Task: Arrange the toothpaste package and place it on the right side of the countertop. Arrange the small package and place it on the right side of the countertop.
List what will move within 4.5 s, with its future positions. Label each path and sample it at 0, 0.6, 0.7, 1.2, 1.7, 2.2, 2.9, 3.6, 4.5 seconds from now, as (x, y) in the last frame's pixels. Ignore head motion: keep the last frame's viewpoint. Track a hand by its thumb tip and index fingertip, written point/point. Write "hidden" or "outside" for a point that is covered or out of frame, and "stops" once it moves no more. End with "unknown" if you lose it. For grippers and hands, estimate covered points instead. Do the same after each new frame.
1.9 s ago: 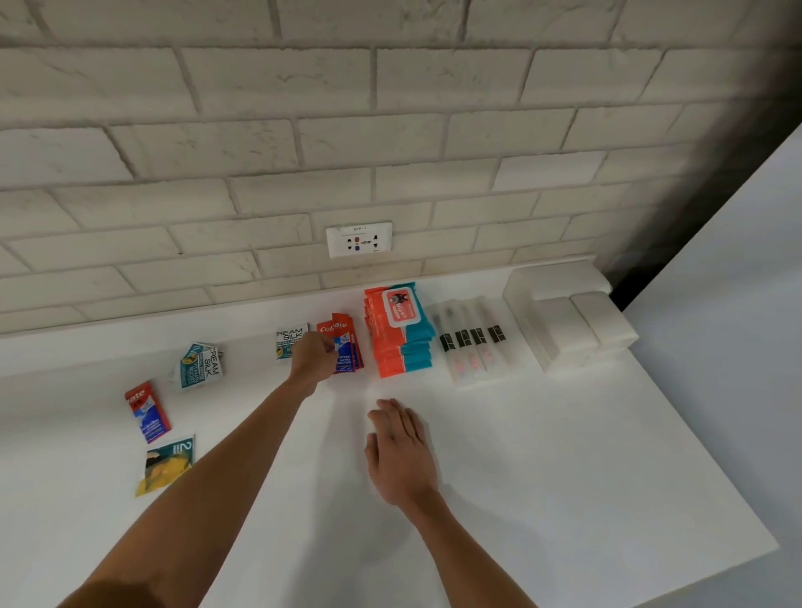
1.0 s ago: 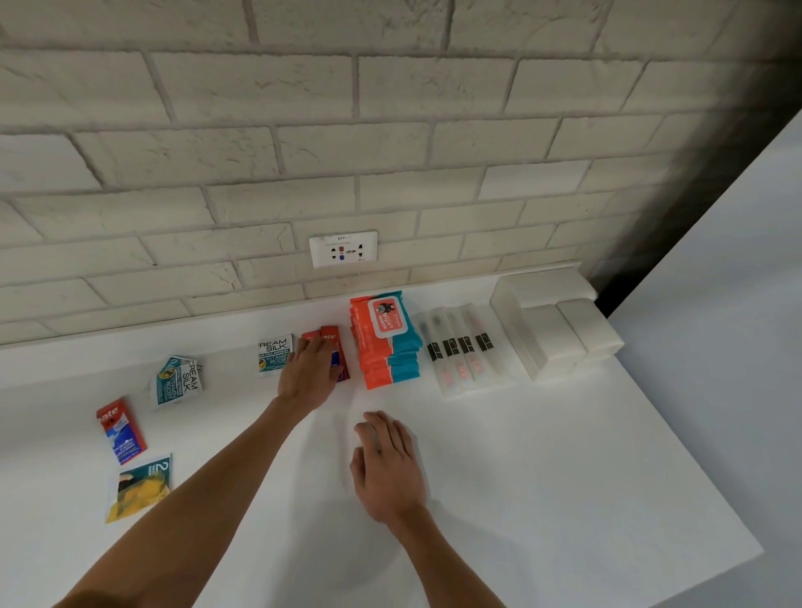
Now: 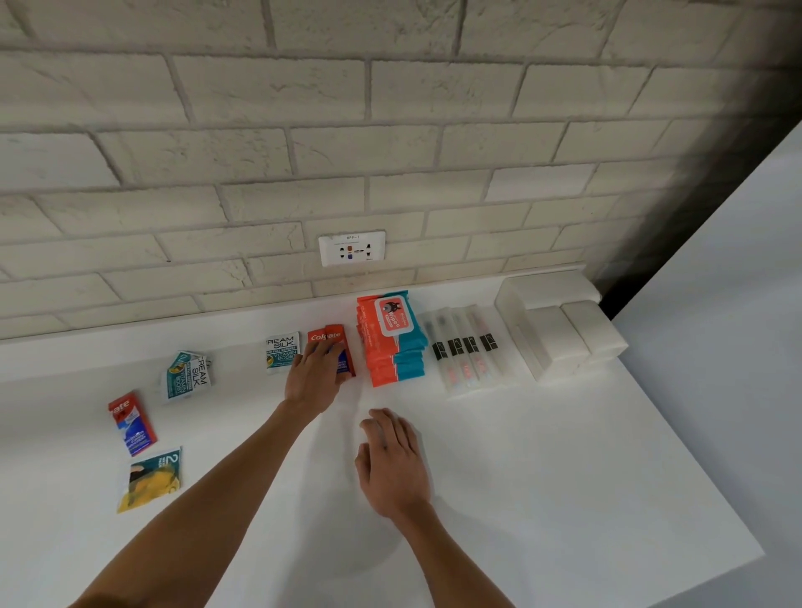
red and blue Colgate toothpaste sachet: (132, 422) (132, 422) (132, 422) (127, 424) (143, 420) (125, 414) (226, 427) (319, 386) (333, 353)
left hand: (350, 375)/(341, 345) (212, 454)/(211, 438) (169, 465)/(171, 451) (99, 427)/(97, 415) (135, 433)/(111, 394) (120, 432)/(105, 393) (212, 438)/(207, 410) (316, 402)/(305, 396) (324, 367)/(322, 367)
right hand: (366, 447)/(365, 425) (332, 470)/(338, 441) (305, 487)/(315, 457) (266, 524)/(290, 483) (262, 525)/(286, 483) (261, 523)/(285, 484) (224, 472)/(224, 462) (362, 439)/(359, 431) (372, 460)/(368, 438)

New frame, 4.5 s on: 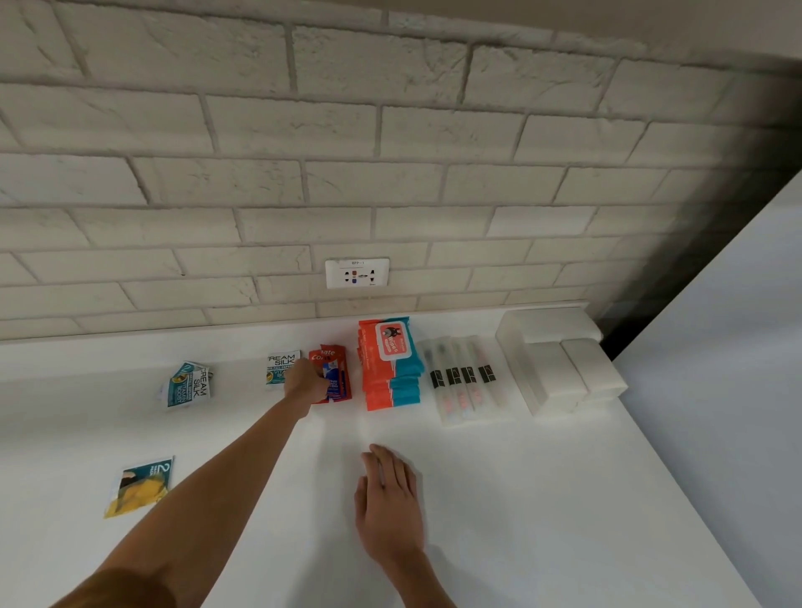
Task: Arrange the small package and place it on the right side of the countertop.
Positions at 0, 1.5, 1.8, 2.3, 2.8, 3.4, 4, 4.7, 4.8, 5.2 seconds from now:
teal and yellow sachet: (140, 486) (140, 486) (140, 486) (140, 486) (142, 485) (193, 507) (226, 478) (232, 395) (234, 388) (249, 373)
left hand: (322, 387)/(320, 386) (350, 393)/(343, 366) (340, 388)/(334, 363) (191, 481)/(191, 460) (113, 517)/(123, 489) (158, 557)/(174, 523) (139, 515)/(140, 475) (129, 518)/(127, 473) stops
right hand: (360, 484)/(358, 461) (359, 482)/(359, 459) (362, 481)/(362, 457) (349, 496)/(358, 469) (291, 537)/(307, 507) (225, 562)/(240, 526) (181, 557)/(209, 518) (199, 446)/(225, 420) (201, 438)/(229, 414) (210, 415)/(243, 396)

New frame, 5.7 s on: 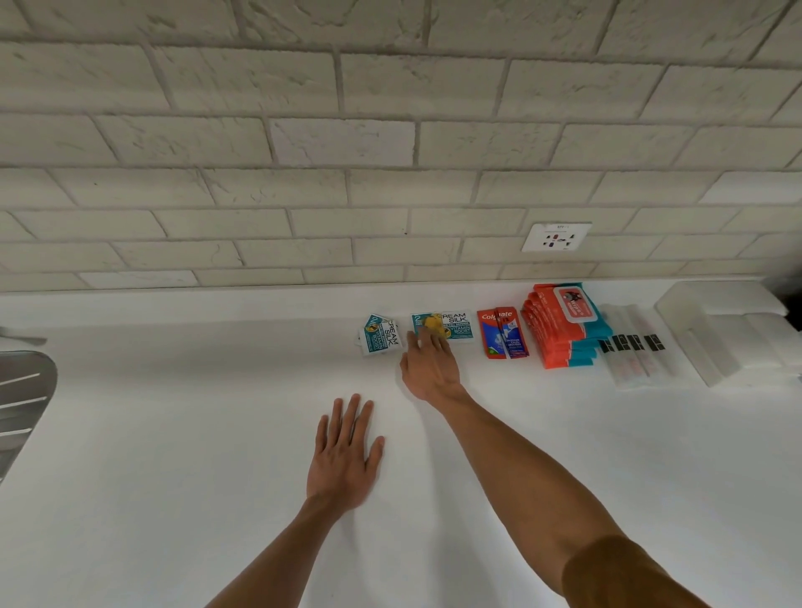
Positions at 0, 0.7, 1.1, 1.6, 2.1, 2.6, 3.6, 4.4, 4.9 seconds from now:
white and teal Cream Silk sachet: (381, 335) (391, 368) (410, 425) (430, 463) (458, 452) (482, 403) (461, 328) (463, 324) (466, 323)
left hand: (377, 439)/(365, 402) (377, 440)/(364, 403) (375, 442)/(368, 410) (419, 435)/(423, 430) (438, 433)/(446, 433) (457, 390)/(457, 381) (430, 411)/(418, 381) (430, 410)/(417, 381) (425, 405)/(416, 381)
right hand: (408, 359)/(416, 336) (383, 402)/(388, 383) (411, 455)/(414, 445) (437, 493)/(438, 467) (477, 479)/(477, 464) (503, 420)/(506, 415) (480, 343)/(472, 332) (454, 355)/(456, 333) (452, 354)/(454, 330)

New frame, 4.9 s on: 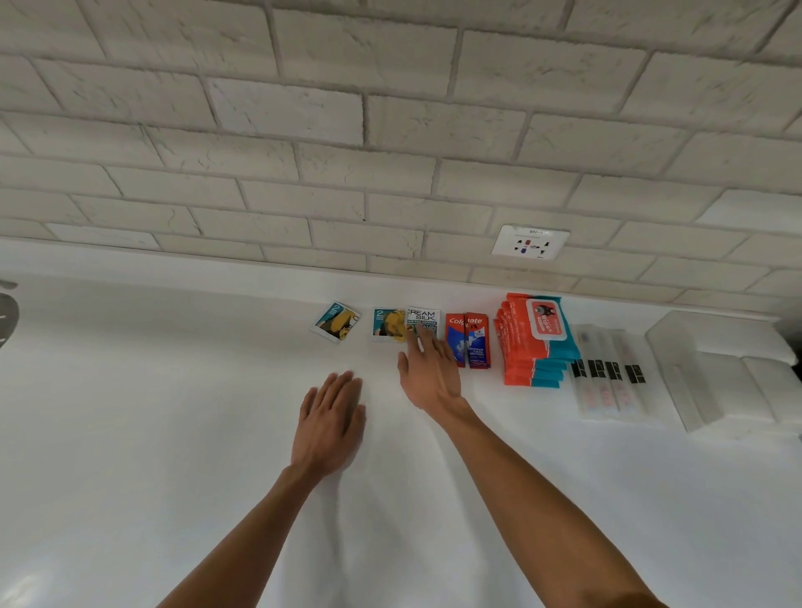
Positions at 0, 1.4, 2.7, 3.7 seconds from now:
teal and yellow sachet: (337, 321) (340, 327) (388, 323) (391, 321)
left hand: (359, 403)/(357, 377) (325, 328)/(320, 329) (392, 345)/(385, 321) (392, 340)/(390, 316)
right hand: (403, 354)/(411, 330) (400, 410)/(403, 381) (420, 356)/(430, 327) (420, 337)/(429, 320)

